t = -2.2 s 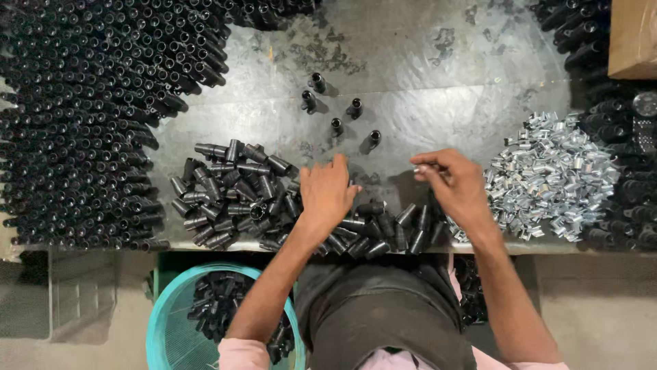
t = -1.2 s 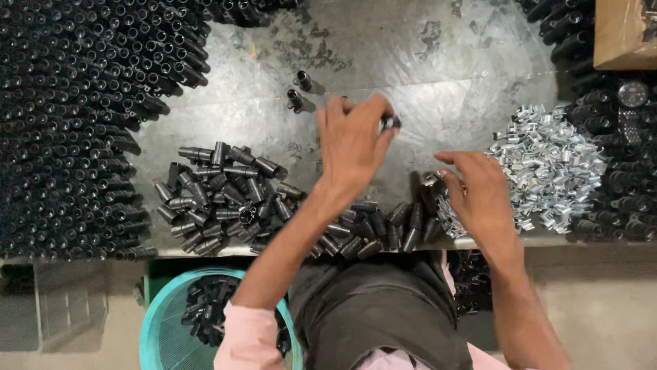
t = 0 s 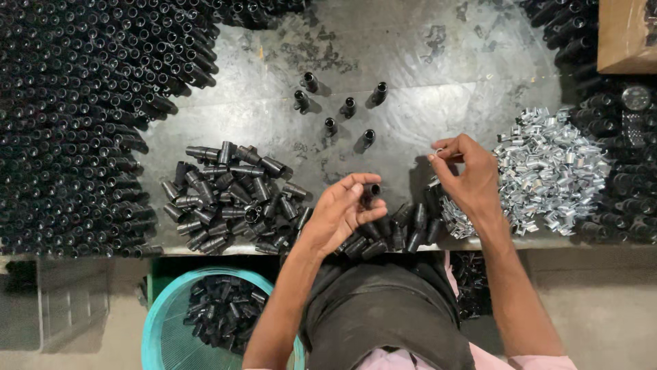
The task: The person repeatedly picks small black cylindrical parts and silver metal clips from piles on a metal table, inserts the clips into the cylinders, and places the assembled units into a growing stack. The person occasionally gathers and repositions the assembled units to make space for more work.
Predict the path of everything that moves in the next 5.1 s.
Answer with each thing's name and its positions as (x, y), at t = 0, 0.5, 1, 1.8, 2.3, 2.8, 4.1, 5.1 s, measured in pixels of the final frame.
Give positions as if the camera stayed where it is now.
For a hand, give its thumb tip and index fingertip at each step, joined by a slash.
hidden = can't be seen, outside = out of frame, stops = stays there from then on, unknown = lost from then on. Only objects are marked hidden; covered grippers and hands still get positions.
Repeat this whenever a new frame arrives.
black plastic cylinder: (370, 192) (377, 190) (368, 203) (377, 197) (332, 60) (326, 51) stops
black plastic cylinder: hidden hidden hidden hidden hidden hidden (411, 194) (399, 118)
silver metal clip: (437, 153) (389, 188) hidden hidden hidden hidden hidden hidden
silver metal clip: hidden hidden hidden hidden (442, 158) hidden (422, 195) hidden
left hand: (365, 190)/(376, 181) (376, 198)/(378, 175) (374, 213)/(378, 188) (389, 206)/(388, 183) (347, 66)/(338, 31) (367, 259)/(343, 208) (405, 203)/(411, 181) (383, 171)/(375, 156)
right hand: (431, 157)/(441, 151) (398, 190)/(392, 178) (388, 207)/(382, 194) (404, 204)/(391, 186) (438, 160)/(446, 151) (409, 241)/(413, 234) (430, 196)/(428, 187) (437, 181)/(438, 172)

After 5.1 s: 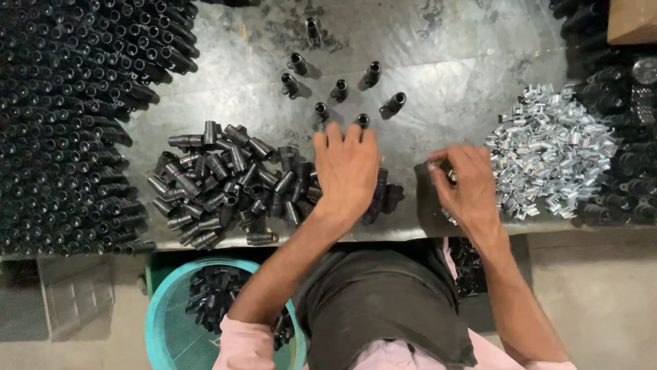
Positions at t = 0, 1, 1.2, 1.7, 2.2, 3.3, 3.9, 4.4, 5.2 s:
black plastic cylinder: hidden (374, 223) (360, 145) (343, 55) stops
black plastic cylinder: hidden hidden hidden hidden (377, 179) (383, 121) stops
black plastic cylinder: hidden hidden hidden hidden hidden (396, 192) (401, 187) (389, 156) (389, 156)
silver metal clip: hidden (434, 162) (434, 162) (431, 159) (391, 181) hidden hidden hidden hidden
silver metal clip: hidden hidden hidden hidden (445, 163) (422, 164) hidden hidden hidden
left hand: (380, 161)/(371, 145) (388, 228)/(385, 207) (360, 158)/(356, 143) (346, 155)/(361, 150) (377, 191)/(377, 170) (399, 186)/(393, 165) (406, 199)/(406, 177) (408, 208)/(398, 182) (384, 213)/(384, 189)
right hand: (436, 170)/(437, 160) (394, 230)/(386, 211) (441, 179)/(441, 160) (433, 169)/(439, 161) (395, 183)/(393, 172) (420, 168)/(420, 156) (422, 192)/(414, 175) (442, 166)/(451, 155) (396, 207)/(389, 193)

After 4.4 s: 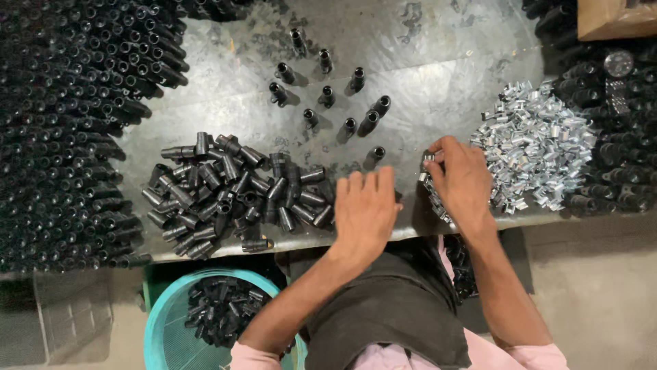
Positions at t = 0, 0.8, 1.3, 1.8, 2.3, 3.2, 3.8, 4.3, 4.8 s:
black plastic cylinder: hidden (363, 203) (330, 150) stops
black plastic cylinder: hidden hidden hidden (363, 190) (361, 199) (259, 100) (254, 106) stops
black plastic cylinder: hidden hidden hidden hidden hidden hidden (340, 199) (333, 216) (273, 129)
silver metal clip: hidden hidden (421, 160) (411, 179) (389, 190) hidden hidden hidden hidden
silver metal clip: hidden hidden hidden hidden hidden (419, 176) (360, 198) hidden hidden
left hand: (397, 207)/(386, 182) (373, 213)/(372, 190) (338, 157)/(324, 137) (369, 198)/(364, 177) (367, 207)/(363, 186) (265, 105)/(246, 88) (342, 215)/(341, 184) (342, 222)/(336, 203) (290, 163)/(275, 140)
right hand: (428, 164)/(436, 153) (384, 206)/(377, 193) (426, 166)/(420, 150) (401, 184)/(399, 172) (390, 198)/(387, 184) (415, 178)/(426, 169) (364, 199)/(359, 191) (357, 214)/(348, 198) (421, 174)/(426, 163)

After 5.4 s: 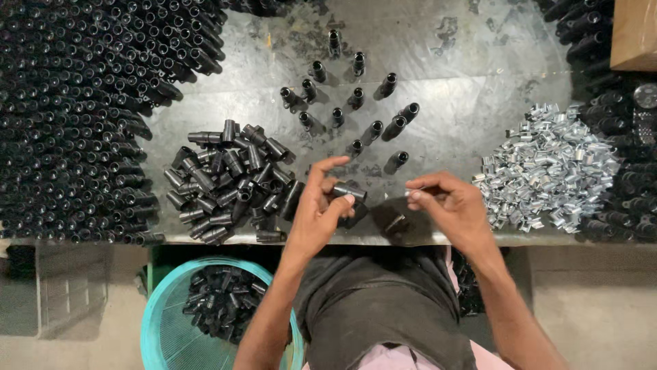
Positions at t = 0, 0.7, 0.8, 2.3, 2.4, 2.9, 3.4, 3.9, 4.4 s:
black plastic cylinder: (350, 192) (371, 217) (371, 218) (328, 142) stops
black plastic cylinder: hidden hidden hidden (373, 201) (374, 200) (372, 174) stops
black plastic cylinder: hidden hidden hidden hidden hidden hidden (346, 186) (368, 207) (365, 229)
silver metal clip: hidden hidden hidden hidden hidden hidden (450, 195) (386, 207) hidden
left hand: (350, 196)/(348, 171) (375, 227)/(372, 204) (376, 225)/(372, 203) (373, 207)/(369, 188) (375, 209)/(376, 183) (380, 182)/(370, 167) (351, 188)/(340, 172) (368, 213)/(365, 194) (377, 241)/(373, 222)
right hand: (413, 195)/(408, 184) (390, 219)/(387, 207) (391, 218)/(387, 206) (394, 203)/(390, 193) (393, 204)/(391, 194) (443, 204)/(448, 192) (445, 200)/(448, 188) (396, 208)/(389, 197) (388, 240)/(376, 221)

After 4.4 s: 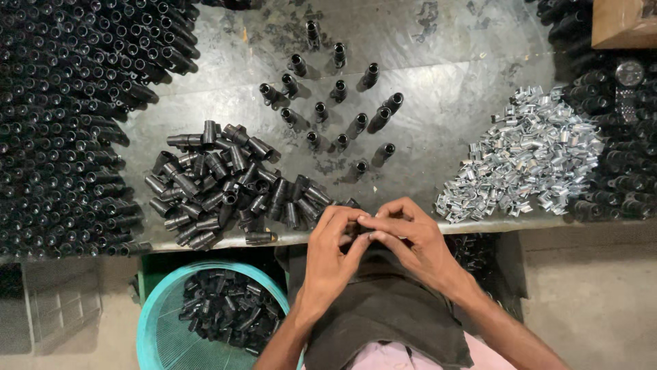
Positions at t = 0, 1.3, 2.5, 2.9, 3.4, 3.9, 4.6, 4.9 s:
black plastic cylinder: (385, 153) (385, 153) (385, 153) (385, 153) (385, 153) (385, 153) (385, 153) (372, 135)
black plastic cylinder: (356, 227) (326, 162) stops
black plastic cylinder: hidden (365, 213) (355, 195) (355, 195) (355, 195) (355, 195) (355, 195) (343, 159)
black plastic cylinder: (386, 219) (386, 219) (386, 219) (376, 211) (373, 220) (364, 240) (378, 188) hidden
silver metal clip: hidden hidden hidden (398, 200) (378, 216) hidden hidden hidden
left hand: (369, 238)/(363, 220) (368, 219)/(360, 202) (382, 227)/(370, 209) (375, 218)/(378, 202) (374, 229)/(376, 199) (378, 256)/(369, 227) (319, 177)/(256, 117) (321, 165)/(252, 107)
right hand: (379, 237)/(366, 219) (385, 212)/(382, 199) (479, 136)/(479, 129) (406, 204)/(398, 194) (391, 225)/(384, 214) (384, 261)/(378, 237) (360, 206)/(418, 148) (344, 172)/(404, 120)

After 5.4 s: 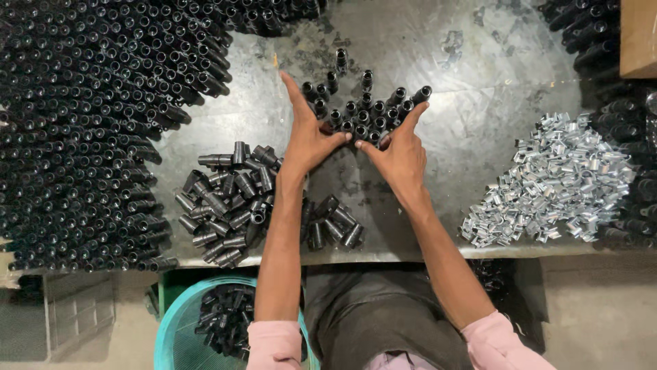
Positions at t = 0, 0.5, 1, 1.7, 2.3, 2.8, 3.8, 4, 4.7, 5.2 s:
black plastic cylinder: (421, 96) (429, 65) hidden hidden hidden hidden hidden hidden hidden hidden
heap of black cylinders: (228, 203) (228, 203) (228, 203) (228, 203) (228, 203) (250, 210) (311, 192) (318, 187) stops
silver metal clip: hidden hidden hidden hidden hidden hidden hidden hidden (456, 188) (408, 213)
left hand: (347, 135)/(278, 73) (359, 96)/(307, 14) (384, 65)/outside outside (425, 135)/(404, 68) (213, 205)/(175, 199) (229, 210)/(202, 200) (208, 218)/(187, 202) (392, 226)/(394, 204) (395, 225)/(403, 204)
right hand: (361, 145)/(433, 105) (366, 146)/(406, 112) (386, 103)/(391, 73) (460, 22)/outside (460, 29)/outside (230, 194)/(210, 178) (332, 174)/(330, 158) (454, 211)/(461, 195) (459, 187)/(459, 179) (417, 221)/(412, 210)

